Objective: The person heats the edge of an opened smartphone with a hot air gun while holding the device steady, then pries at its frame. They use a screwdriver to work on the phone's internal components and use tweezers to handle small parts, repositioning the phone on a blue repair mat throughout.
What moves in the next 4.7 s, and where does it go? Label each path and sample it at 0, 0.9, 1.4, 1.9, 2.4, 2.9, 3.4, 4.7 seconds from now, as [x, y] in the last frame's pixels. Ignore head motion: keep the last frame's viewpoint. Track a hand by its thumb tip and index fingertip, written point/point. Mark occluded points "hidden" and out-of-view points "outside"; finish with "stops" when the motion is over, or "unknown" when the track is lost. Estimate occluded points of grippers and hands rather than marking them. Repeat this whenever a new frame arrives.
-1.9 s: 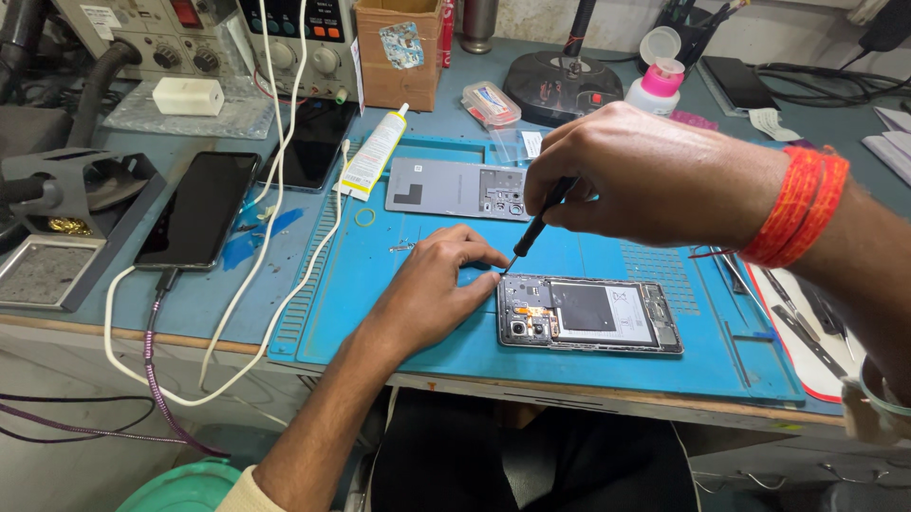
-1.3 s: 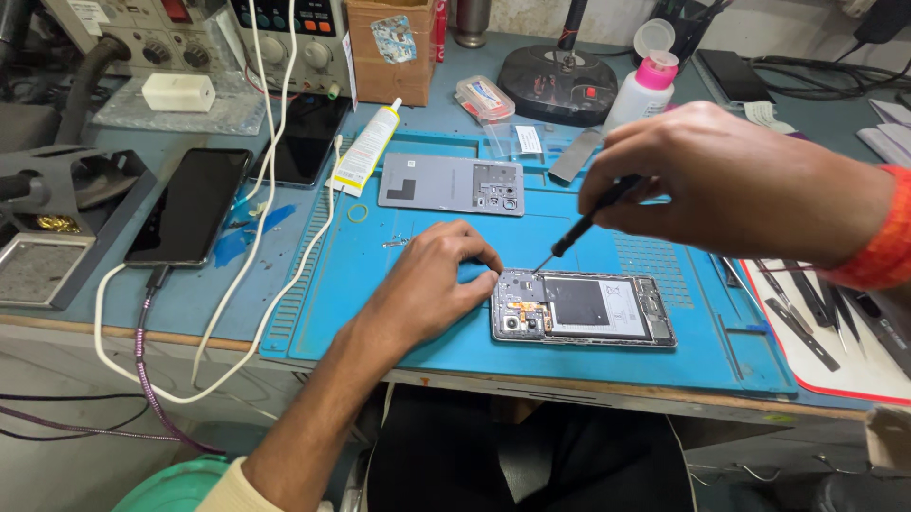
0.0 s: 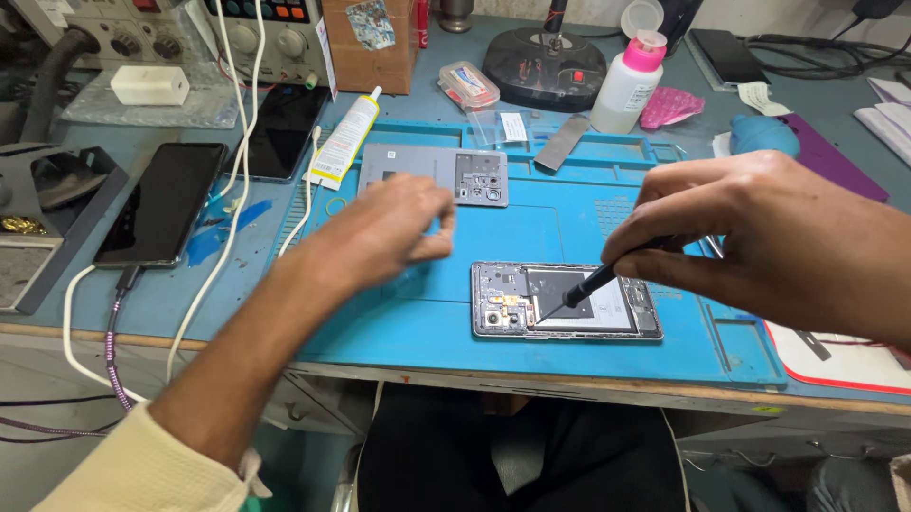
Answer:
black precision screwdriver: [595, 280] [581, 282] [557, 285] [567, 275] [558, 289] [569, 276] [601, 227] [663, 247]
left hand: [445, 245]/[437, 228] [379, 214]/[370, 204] [508, 353]/[511, 258] [504, 350]/[508, 257] [501, 349]/[509, 263] [502, 351]/[510, 265] [505, 349]/[506, 249] [510, 356]/[517, 234]
right hand: [624, 278]/[605, 260] [606, 281]/[579, 269] [554, 302]/[532, 288] [576, 295]/[543, 247] [582, 280]/[598, 273] [583, 285]/[563, 277] [622, 233]/[614, 203] [594, 355]/[559, 303]

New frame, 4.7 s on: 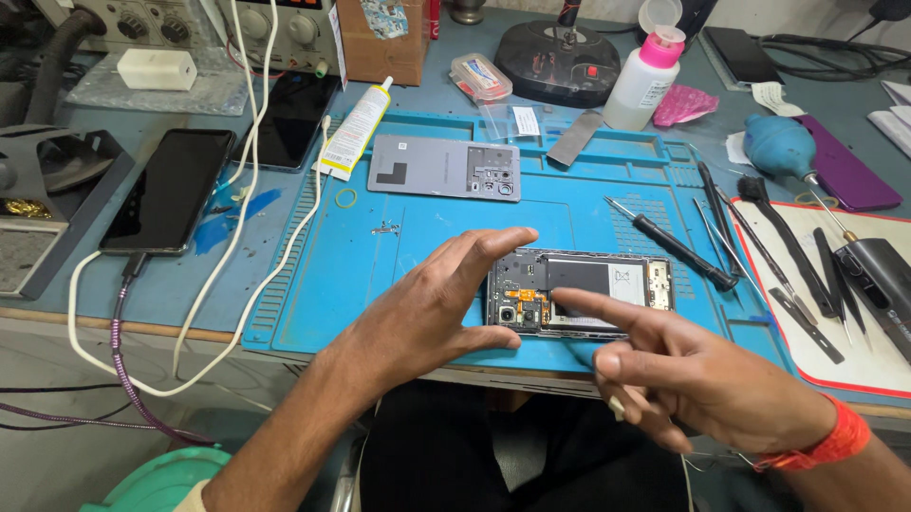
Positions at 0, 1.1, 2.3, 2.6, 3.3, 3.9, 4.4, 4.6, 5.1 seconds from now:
opened smartphone: [578, 294] [577, 296] [419, 192] [419, 203] [418, 204] [511, 235] [532, 261] [562, 291] [565, 304]
left hand: [516, 353]/[527, 231] [514, 350]/[523, 240] [274, 177]/[280, 144] [265, 125]/[329, 113] [238, 125]/[315, 88] [515, 230]/[539, 191] [478, 222]/[490, 176] [457, 241]/[456, 203] [517, 360]/[537, 249]
right hand: [602, 354]/[565, 301] [634, 269]/[640, 202] [460, 205]/[422, 185] [468, 221]/[421, 193] [459, 221]/[425, 196] [547, 248]/[522, 218] [597, 275]/[583, 243] [615, 264]/[606, 237] [623, 287]/[625, 253]

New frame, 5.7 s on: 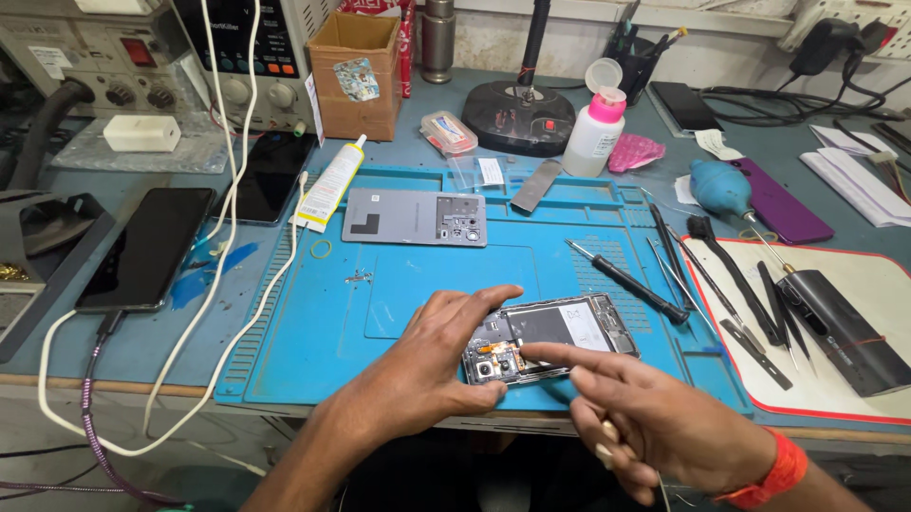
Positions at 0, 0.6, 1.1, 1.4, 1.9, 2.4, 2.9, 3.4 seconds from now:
right hand: [589, 368]/[544, 354] [625, 330]/[541, 357] [621, 330]/[533, 355] [622, 331]/[533, 353] [619, 330]/[531, 352] [621, 338]/[533, 360] [562, 371]/[560, 332] [562, 372]/[534, 339]

